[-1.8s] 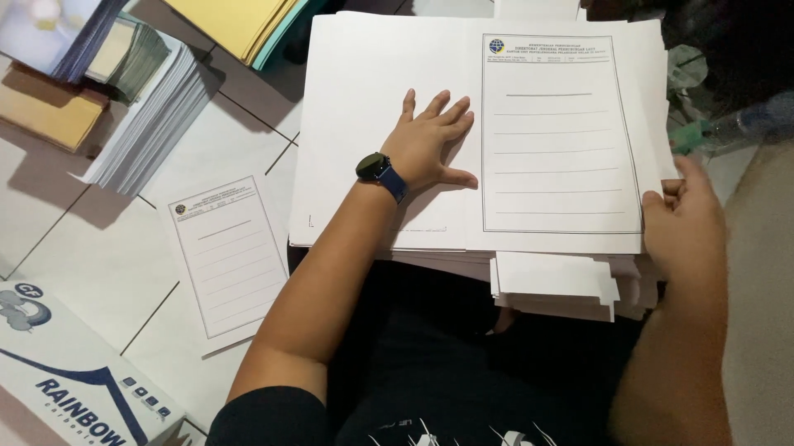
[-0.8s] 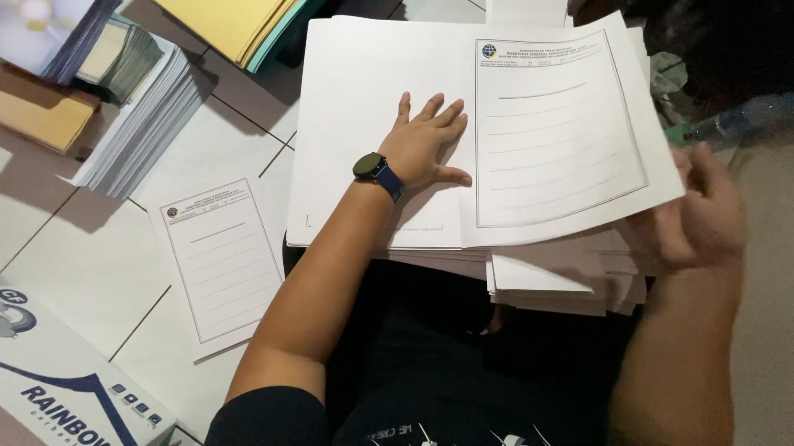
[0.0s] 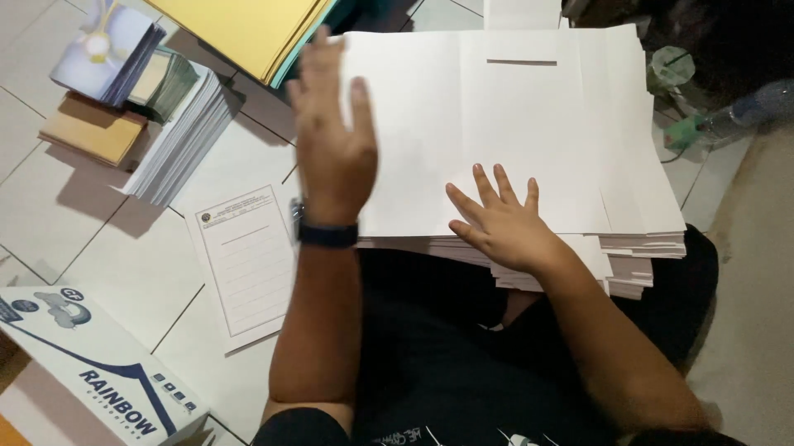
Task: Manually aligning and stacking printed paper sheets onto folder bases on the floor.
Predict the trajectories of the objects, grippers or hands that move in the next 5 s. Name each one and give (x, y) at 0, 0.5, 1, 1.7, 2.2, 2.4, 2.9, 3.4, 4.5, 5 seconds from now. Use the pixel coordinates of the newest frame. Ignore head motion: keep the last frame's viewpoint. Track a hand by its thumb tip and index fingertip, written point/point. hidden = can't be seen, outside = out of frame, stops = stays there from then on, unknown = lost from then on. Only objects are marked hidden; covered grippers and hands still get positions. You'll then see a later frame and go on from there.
white printed folder: (490, 134) (486, 141) (474, 143) (481, 152) (479, 142) (484, 142) (485, 146) (490, 148) (486, 142) (484, 149)
left hand: (359, 88)/(336, 47) (476, 104)/(474, 76) (477, 105)/(474, 78) (474, 107)/(474, 76) (475, 105)/(475, 74) (476, 105)/(474, 75) (470, 105)/(467, 74) (471, 108)/(466, 74) (485, 130)/(471, 94) (488, 72)/(476, 36)
right hand: (451, 223)/(446, 188) (509, 193)/(515, 166) (588, 189)/(602, 159) (576, 112)/(589, 74) (549, 246)/(557, 162) (516, 239)/(527, 174) (475, 112)/(517, 69) (468, 62)/(479, 30) (551, 205)/(585, 162) (552, 204)/(585, 160)

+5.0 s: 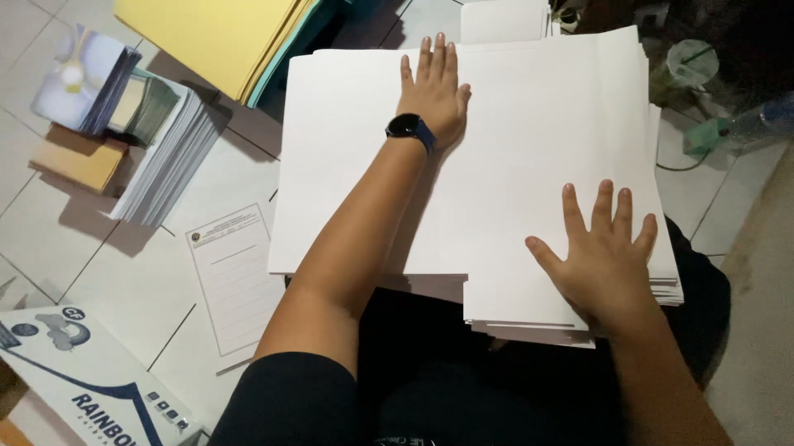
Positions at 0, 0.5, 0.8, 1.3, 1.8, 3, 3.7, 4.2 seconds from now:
white printed folder: (474, 161) (345, 128) stops
white printed folder: (233, 282) (233, 282) (233, 282) (241, 269) (147, 286) (536, 150) (533, 152) (530, 152)
left hand: (466, 87)/(453, 46) (324, 284)/(327, 259) (236, 316)/(207, 318) (233, 321)/(205, 326) (95, 365)/(98, 368) (456, 195)/(445, 131) (453, 206)/(449, 141) (452, 207)/(448, 142)
right hand: (530, 238)/(571, 186) (427, 295)/(449, 235) (282, 370)/(271, 321) (311, 324)/(304, 300) (204, 328)/(221, 277) (635, 219)/(646, 185) (634, 220)/(654, 200) (633, 222)/(650, 194)

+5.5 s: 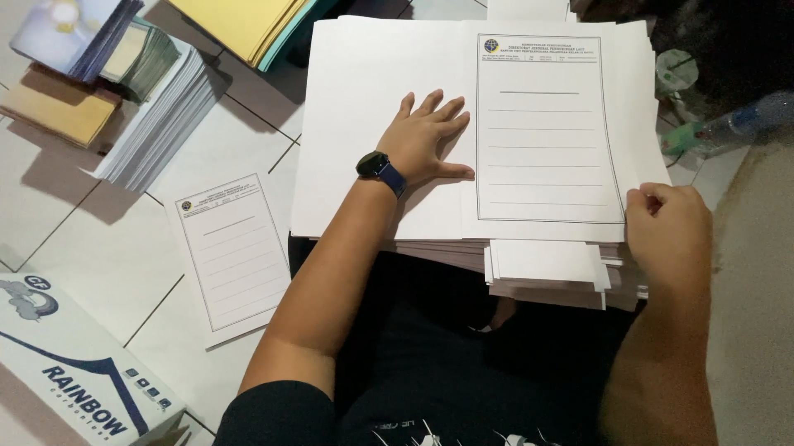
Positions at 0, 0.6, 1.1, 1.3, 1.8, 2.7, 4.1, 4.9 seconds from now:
white printed folder: (543, 130) (552, 128) (551, 122) (540, 113) (496, 140) (491, 136) stops
left hand: (472, 179)/(468, 120) (473, 179)/(471, 120) (472, 155)/(471, 118) (462, 145)/(472, 120) (265, 112)/(252, 70) (484, 99)/(480, 65) stops
right hand: (641, 193)/(636, 196) (634, 190)/(632, 157) (585, 166)/(553, 146) (485, 210)/(489, 177) (450, 221)/(449, 196) (605, 212)/(633, 174) (587, 75)/(606, 37) (568, 215)/(574, 137)

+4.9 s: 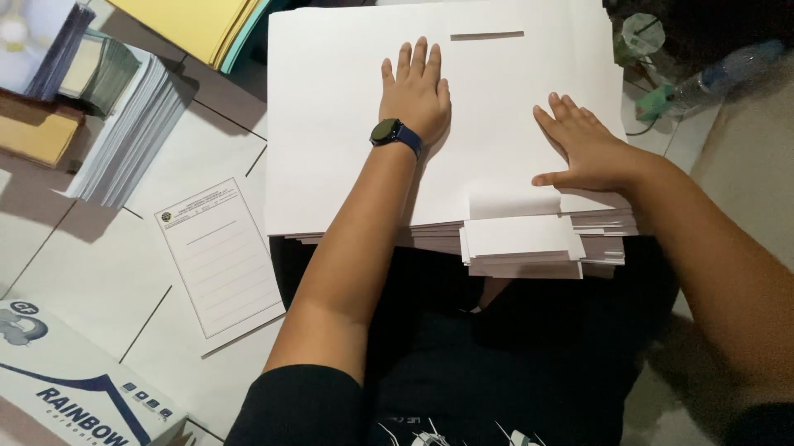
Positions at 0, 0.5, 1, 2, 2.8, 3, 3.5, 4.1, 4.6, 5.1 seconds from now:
white printed folder: (449, 118) (463, 115) (468, 119) (461, 129) (450, 109) (450, 116) (446, 139) (450, 125) stops
left hand: (442, 82)/(436, 48) (444, 80)/(436, 45) (444, 84)/(437, 47) (436, 80)/(430, 44) (454, 174)/(437, 134) (452, 128)/(433, 91) (451, 35)/outside (422, 227)/(420, 194) (216, 285)/(189, 281) (223, 304)/(188, 316)
right hand: (534, 187)/(535, 109) (467, 236)/(463, 171) (446, 125)/(490, 63) (493, 41)/outside (536, 183)/(587, 141) (537, 183)/(589, 141) (539, 181)/(588, 139) (495, 202)/(531, 161) (260, 333)/(256, 269) (280, 308)/(280, 290)

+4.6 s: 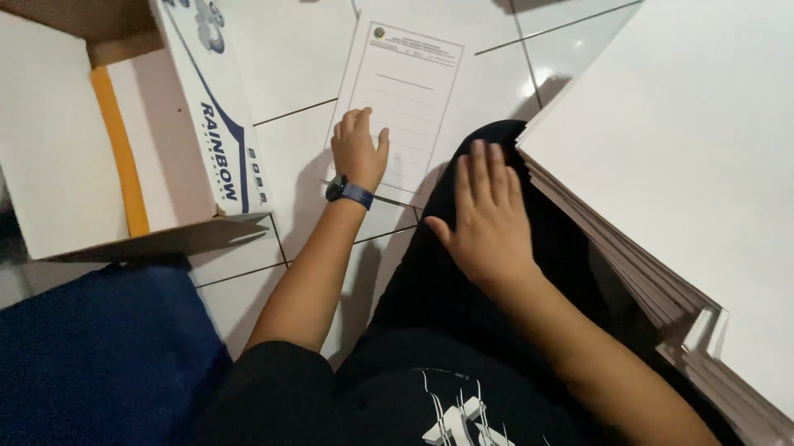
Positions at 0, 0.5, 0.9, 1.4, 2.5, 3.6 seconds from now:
white printed folder: (401, 114) (401, 107) (402, 107) (403, 109) (404, 106) (547, 48)
left hand: (389, 135)/(373, 112) (364, 150)/(330, 135) (340, 141)/(331, 140) (335, 140)/(331, 142) (338, 133)/(332, 134) (397, 118)/(401, 118)
right hand: (427, 221)/(468, 161) (414, 198)/(420, 180) (419, 197)/(421, 183) (421, 198)/(422, 185) (423, 200)/(422, 188) (675, 259)/(743, 206)

